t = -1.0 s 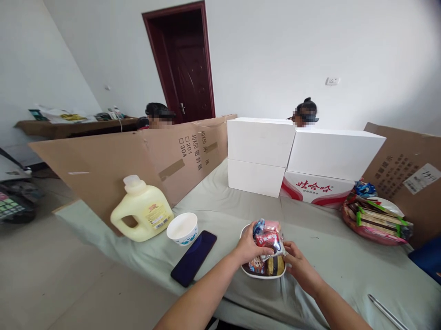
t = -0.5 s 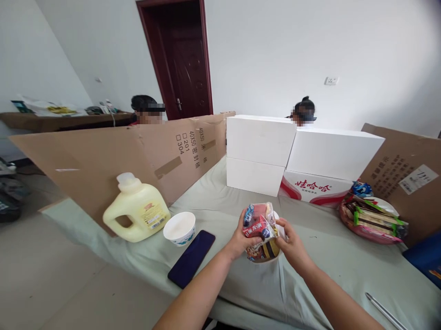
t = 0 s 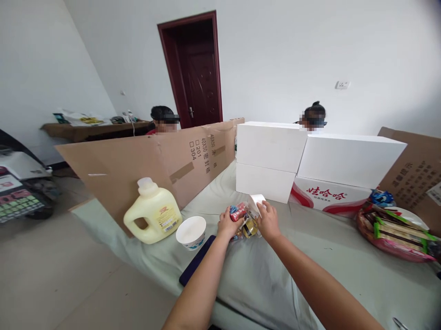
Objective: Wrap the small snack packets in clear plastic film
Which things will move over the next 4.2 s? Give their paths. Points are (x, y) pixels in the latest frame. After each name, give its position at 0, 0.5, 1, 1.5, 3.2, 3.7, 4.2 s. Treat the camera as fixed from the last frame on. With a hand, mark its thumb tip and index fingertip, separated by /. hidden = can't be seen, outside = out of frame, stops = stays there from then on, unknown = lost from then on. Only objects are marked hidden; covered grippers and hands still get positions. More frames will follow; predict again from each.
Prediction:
white square bowl: (258, 206) (286, 213) (311, 229) (292, 220) stops
round paper bowl with blue pattern: (191, 233) (191, 233) (191, 233) (193, 225) (356, 246) stops
bunch of wrapped snack packets: (244, 222) (248, 222) (250, 222) stops
red and white snack packet: (238, 213) (244, 213) (244, 216) (246, 217) (251, 215) (322, 286) (321, 297)
clear plastic film: hidden hidden hidden hidden (248, 211) (315, 275) (317, 285)
white utility knife: (400, 324) (400, 324) (400, 324) (400, 324) hidden outside (329, 289)
left hand: (243, 220)/(229, 206) (249, 218)/(234, 207) (241, 219)/(232, 208) (197, 237)/(197, 237) (251, 226)/(252, 217) (321, 308)/(326, 296) (310, 301)/(316, 297)
right hand: (261, 216)/(256, 204) (295, 214)/(292, 203) (329, 236)/(332, 236) (332, 287)/(326, 277) unknown

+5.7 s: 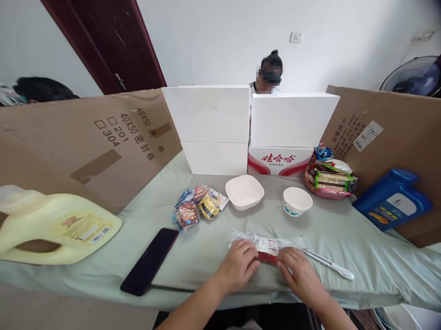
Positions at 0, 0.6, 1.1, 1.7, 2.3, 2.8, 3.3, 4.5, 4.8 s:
red and white snack packet: (266, 250) (265, 251) (269, 257) (243, 196) stops
clear plastic film: (269, 245) (263, 248) (262, 261) (256, 258) (256, 259) (263, 257) (255, 265) (257, 253) (266, 256)
left hand: (258, 262)/(259, 259) (245, 282)/(248, 285) (267, 266)/(276, 247) (250, 215)/(252, 200) (240, 239)/(244, 231) (238, 251)/(239, 237) (216, 291)/(224, 296) (229, 232)/(231, 227) (260, 266)/(260, 240)
right hand: (281, 263)/(276, 264) (290, 278)/(287, 282) (284, 250)/(272, 237) (285, 252)/(274, 240) (267, 262)/(269, 238) (288, 260)/(288, 241) (293, 290)/(282, 287) (288, 257)/(285, 248) (299, 257)/(294, 246)

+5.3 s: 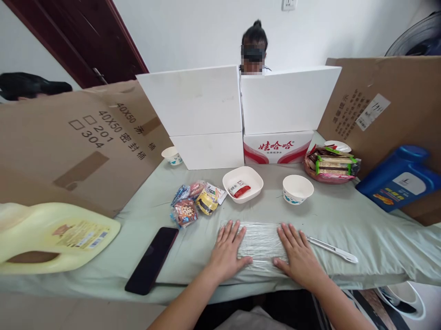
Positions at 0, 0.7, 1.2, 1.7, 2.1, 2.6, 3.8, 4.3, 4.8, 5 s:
clear plastic film: (262, 247) (259, 243) (260, 237) (263, 234) (260, 232) (268, 248) (257, 245) (268, 250) (267, 262) (268, 260)
left hand: (251, 259)/(245, 228) (217, 263)/(223, 267) (227, 229)/(229, 225) (234, 226)/(235, 222) (251, 250)/(249, 227) (267, 264)/(270, 257) (254, 249)/(258, 247) (257, 242)/(263, 233) (262, 254)/(269, 244) (262, 256)/(270, 243)
right hand: (274, 259)/(278, 229) (296, 269)/(291, 267) (292, 233)/(291, 235) (288, 235)/(292, 227) (269, 249)/(273, 224) (300, 287)/(290, 275) (257, 230)/(258, 232) (274, 241)/(273, 233) (278, 286)/(266, 274) (277, 282)/(265, 279)

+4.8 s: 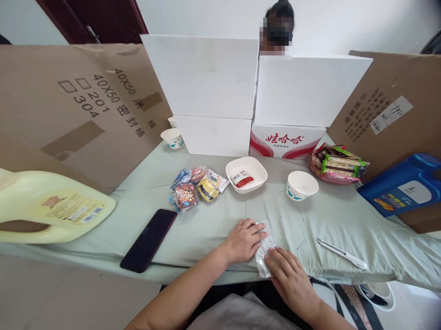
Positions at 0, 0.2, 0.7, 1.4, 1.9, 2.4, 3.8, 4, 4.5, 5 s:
yellow snack packet: (207, 188) (207, 188) (207, 188) (207, 188) (207, 188) (207, 188) (218, 194) (247, 209) (255, 237) (255, 236)
clear plastic film: (265, 252) (265, 251) (259, 235) (262, 232) (254, 230) (296, 181) (301, 189) stops
clear plastic film: hidden hidden hidden hidden hidden hidden (219, 193) (246, 205) (255, 229) (255, 231)
white utility knife: (342, 253) (342, 253) (342, 253) (342, 253) (342, 253) (342, 253) (337, 252) (326, 245) (260, 236) (311, 238)
left hand: (261, 245)/(269, 236) (261, 247)/(270, 235) (251, 235)/(261, 215) (252, 231)/(255, 228) (244, 227)/(251, 221) (247, 227)/(252, 222) (218, 201)/(220, 187) (246, 217)/(242, 205) (252, 244)/(253, 237) (247, 235)/(246, 219)
right hand: (274, 276)/(264, 264) (275, 272)/(262, 268) (263, 226)/(262, 228) (270, 219)/(272, 222) (260, 240)/(252, 234) (296, 180)/(296, 180) (336, 257)/(331, 246) (328, 251)/(324, 243) (273, 241)/(261, 233) (314, 243)/(310, 236)

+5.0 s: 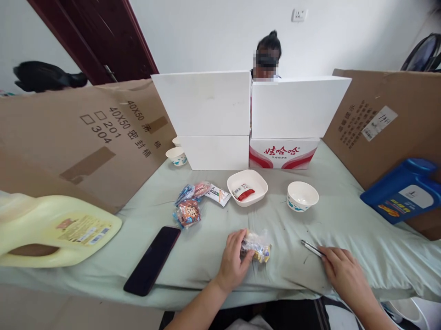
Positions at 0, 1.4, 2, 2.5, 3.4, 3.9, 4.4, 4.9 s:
yellow snack packet: (258, 250) (265, 247) (263, 245) (269, 246) (243, 176) (245, 180) (239, 178) (239, 178)
clear plastic film: (258, 245) (267, 246) (257, 243) (261, 257) (257, 246) (257, 246) (261, 255) (253, 251)
white utility knife: (316, 250) (349, 274) stops
left hand: (250, 250)/(248, 233) (234, 259)/(239, 257) (241, 222)/(244, 222) (268, 251)/(267, 237) (242, 183)/(242, 169) (250, 188)/(250, 182) (254, 239)/(254, 228) (241, 238)/(240, 219)
right hand: (320, 255)/(315, 248) (300, 260)/(297, 246) (278, 255)/(274, 239) (284, 263)/(278, 266) (280, 244)/(274, 233) (280, 244)/(274, 232) (276, 255)/(272, 245) (265, 237)/(273, 217)

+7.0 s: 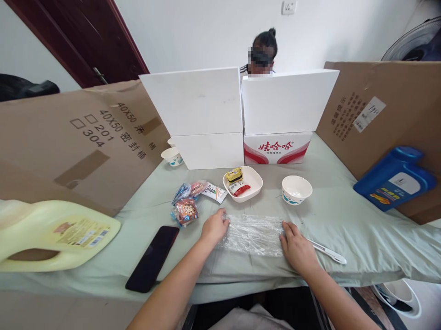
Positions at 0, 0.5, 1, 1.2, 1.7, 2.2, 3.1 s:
clear plastic film: (254, 235) (260, 238) (259, 238) (258, 237) (252, 241) (261, 246) (266, 237)
left hand: (225, 220)/(224, 212) (274, 260)/(275, 230) (271, 262)/(271, 227) (252, 254)/(250, 222) (225, 263)/(229, 248) (220, 255)/(227, 257) (235, 225)/(238, 223)
right hand: (283, 235)/(282, 223) (295, 234)/(292, 224) (271, 240)/(269, 222) (271, 241)/(270, 222) (276, 244)/(274, 227) (302, 270)/(295, 263) (296, 235)/(294, 231)

